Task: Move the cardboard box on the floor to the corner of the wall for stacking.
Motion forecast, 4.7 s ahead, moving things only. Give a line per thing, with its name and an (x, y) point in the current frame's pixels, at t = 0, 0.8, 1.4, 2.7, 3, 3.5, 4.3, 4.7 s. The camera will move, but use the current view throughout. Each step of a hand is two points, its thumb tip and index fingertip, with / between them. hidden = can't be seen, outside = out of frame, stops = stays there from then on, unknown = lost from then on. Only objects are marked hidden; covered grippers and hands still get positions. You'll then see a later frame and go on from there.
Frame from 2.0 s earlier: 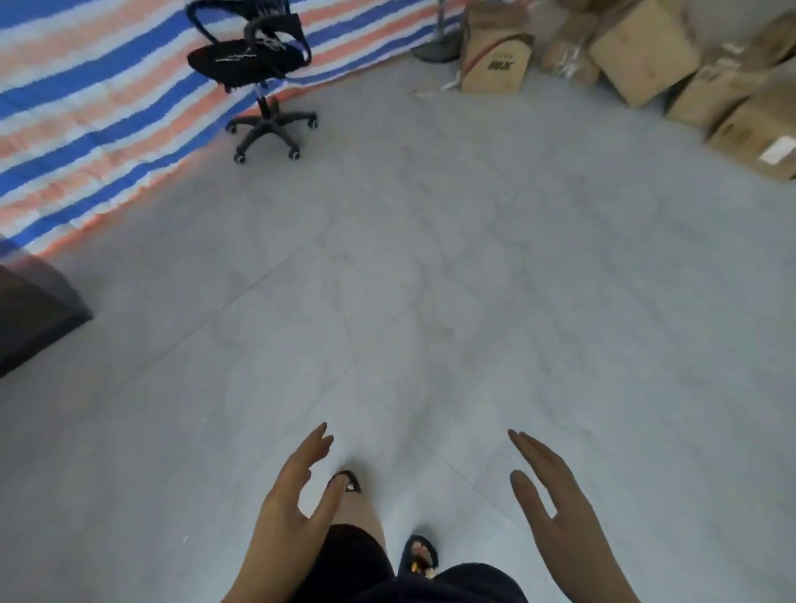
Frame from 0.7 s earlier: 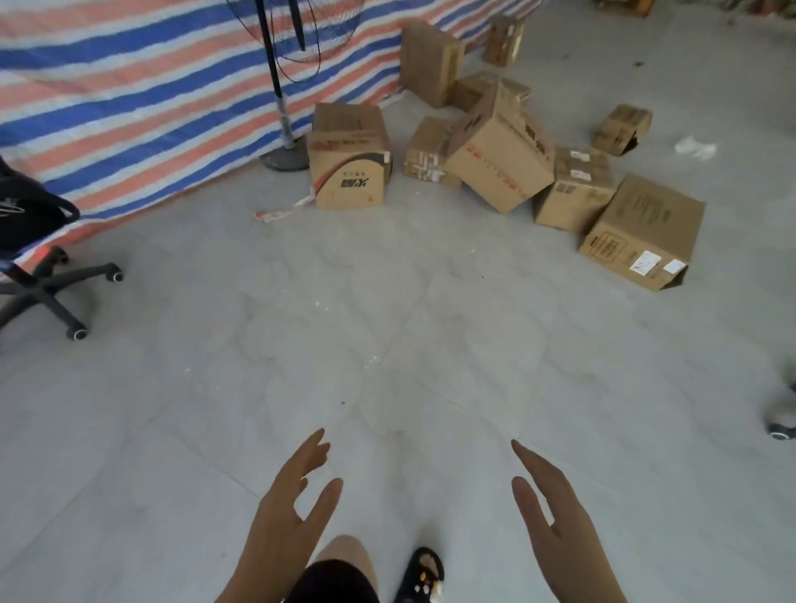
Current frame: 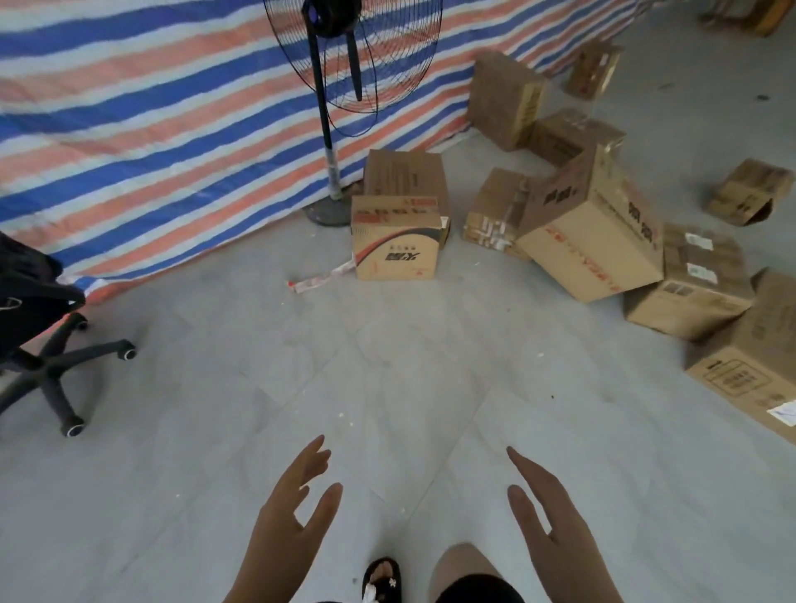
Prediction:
cardboard box with red and dark arc print: (396, 236) (396, 236) (396, 236) (374, 176) (336, 148) (286, 189) (242, 485) outside
left hand: (341, 487)/(331, 440) (415, 193)/(408, 164) (370, 153)/(363, 149) (326, 145)/(321, 151) (296, 115)/(289, 122) (301, 164)/(287, 177) (390, 543)/(383, 579) outside
right hand: (504, 483)/(513, 448) (504, 182)/(498, 175) (446, 142)/(446, 148) (424, 134)/(427, 137) (398, 96)/(396, 98) (341, 103)/(333, 107) (204, 305)/(189, 317) outside

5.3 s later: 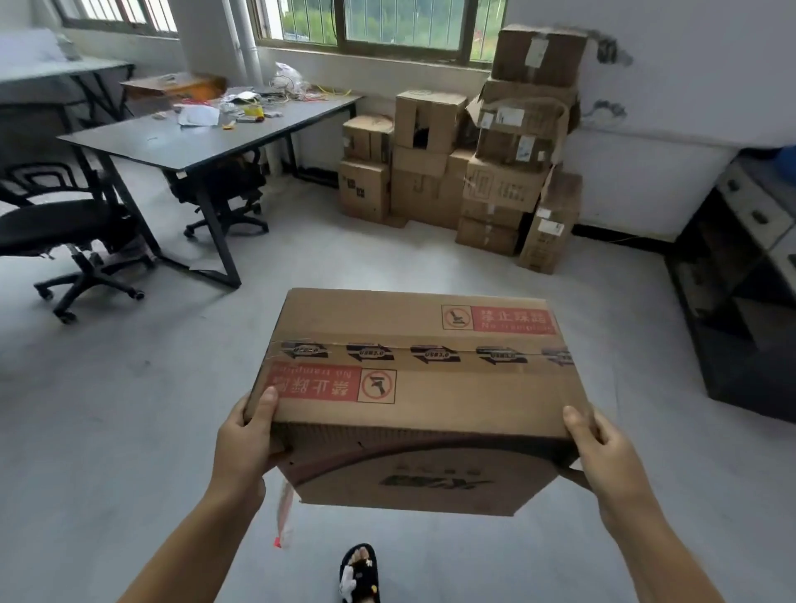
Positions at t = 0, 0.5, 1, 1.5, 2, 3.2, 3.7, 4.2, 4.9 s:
cardboard box with red and dark arc print: (418, 393) (388, 233) (385, 167) (362, 130) (375, 86) (430, 61) (434, 64) stops
left hand: (272, 384)/(274, 379) (299, 214)/(299, 221) (323, 156)/(323, 163) (314, 117)/(315, 121) (334, 77)/(336, 77) (398, 60)/(397, 58) (399, 57)/(405, 57) (396, 50)/(403, 57) (394, 62)/(401, 64)
right hand: (568, 405)/(565, 395) (476, 235)/(479, 236) (447, 158)/(450, 161) (409, 125)/(413, 129) (414, 85)/(418, 88) (450, 72)/(456, 65) (461, 57)/(463, 62) (458, 44)/(462, 56) (455, 60)/(466, 73)

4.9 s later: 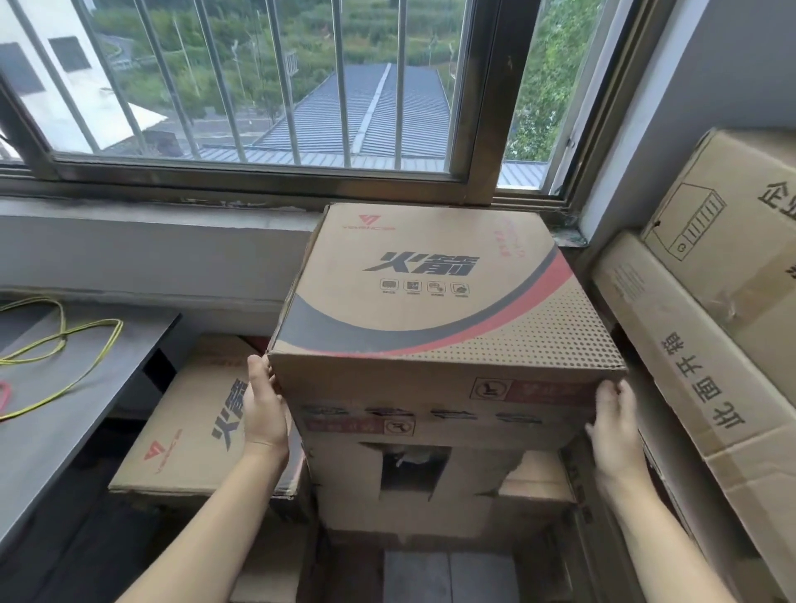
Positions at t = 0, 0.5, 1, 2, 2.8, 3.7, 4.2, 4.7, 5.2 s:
left hand: (252, 355)/(291, 347) (315, 547)/(324, 492) outside unknown
right hand: (605, 374)/(604, 363) outside/(545, 520) outside unknown

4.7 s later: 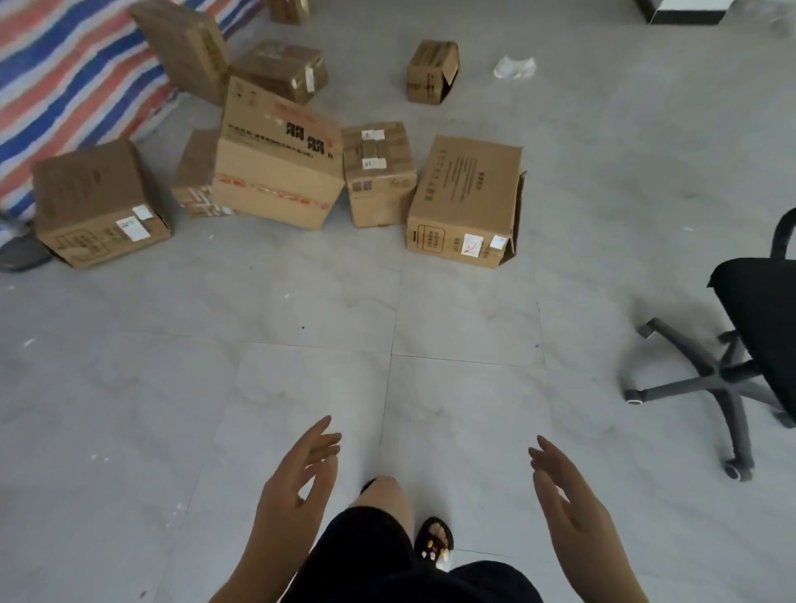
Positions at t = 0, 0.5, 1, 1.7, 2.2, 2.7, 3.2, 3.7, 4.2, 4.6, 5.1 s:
large flat cardboard box with red-marked white label: (466, 200) (466, 200) (466, 200) (466, 200) (467, 199) (485, 153) (477, 97) (435, 112) (420, 211) (554, 458) outside
left hand: (331, 461)/(339, 420) (420, 178)/(424, 153) (448, 126)/(454, 104) (415, 199)/(405, 204) (411, 199)/(410, 203) (426, 129)/(429, 135) (410, 62)/(412, 73) (402, 93)/(409, 113) (509, 281)/(504, 278) outside outside
right hand: (531, 478)/(525, 442) (546, 219)/(544, 203) (563, 132)/(559, 129) (520, 211)/(520, 225) (516, 220)/(505, 218) (546, 109)/(538, 128) (563, 44)/(552, 54) (512, 27)/(501, 43) (440, 78)/(424, 133) (425, 273)/(444, 312) outside

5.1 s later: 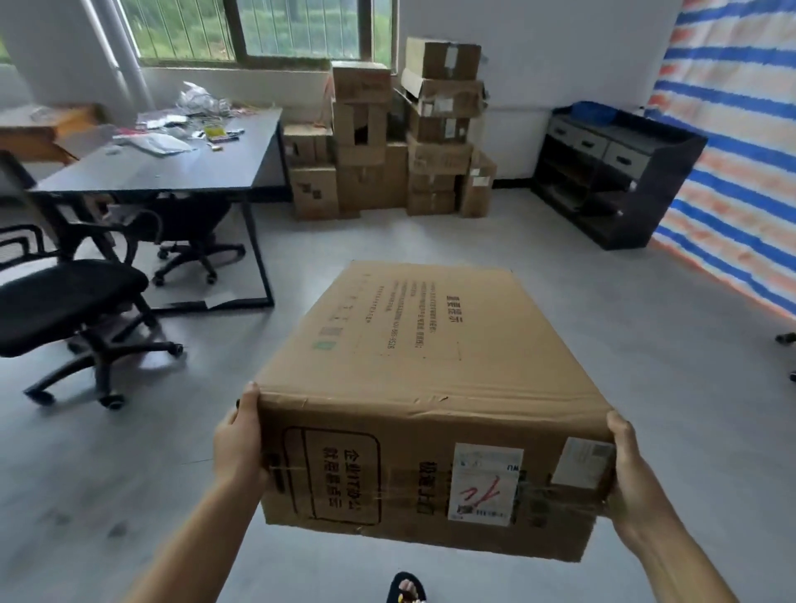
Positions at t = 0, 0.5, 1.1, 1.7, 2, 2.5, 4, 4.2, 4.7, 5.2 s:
large flat cardboard box with red-marked white label: (433, 404) (388, 256) (400, 164) (461, 142) (463, 130) (443, 63) (363, 48) stops
left hand: (253, 382)/(267, 396) (266, 243)/(273, 259) (320, 142)/(326, 153) (401, 123)/(404, 131) (411, 113)/(414, 120) (398, 60)/(400, 66) (325, 24)/(324, 29) (323, 24)/(322, 31) (334, 33)/(326, 33) (366, 70)/(363, 63)
right hand: (612, 408)/(568, 424) (494, 235)/(477, 254) (475, 157)/(461, 172) (519, 129)/(508, 143) (517, 115)/(511, 123) (490, 56)/(482, 57) (398, 25)/(394, 38) (395, 22)/(392, 34) (395, 25)/(398, 32) (390, 71)/(392, 64)

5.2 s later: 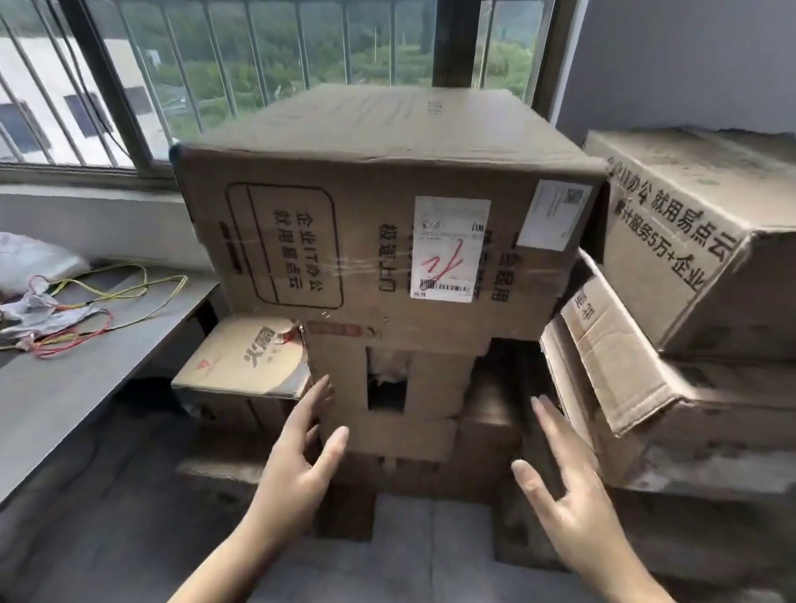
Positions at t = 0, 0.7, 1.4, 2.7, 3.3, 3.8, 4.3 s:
left hand: (347, 436)/(336, 377) outside unknown
right hand: (513, 464)/(534, 392) outside unknown

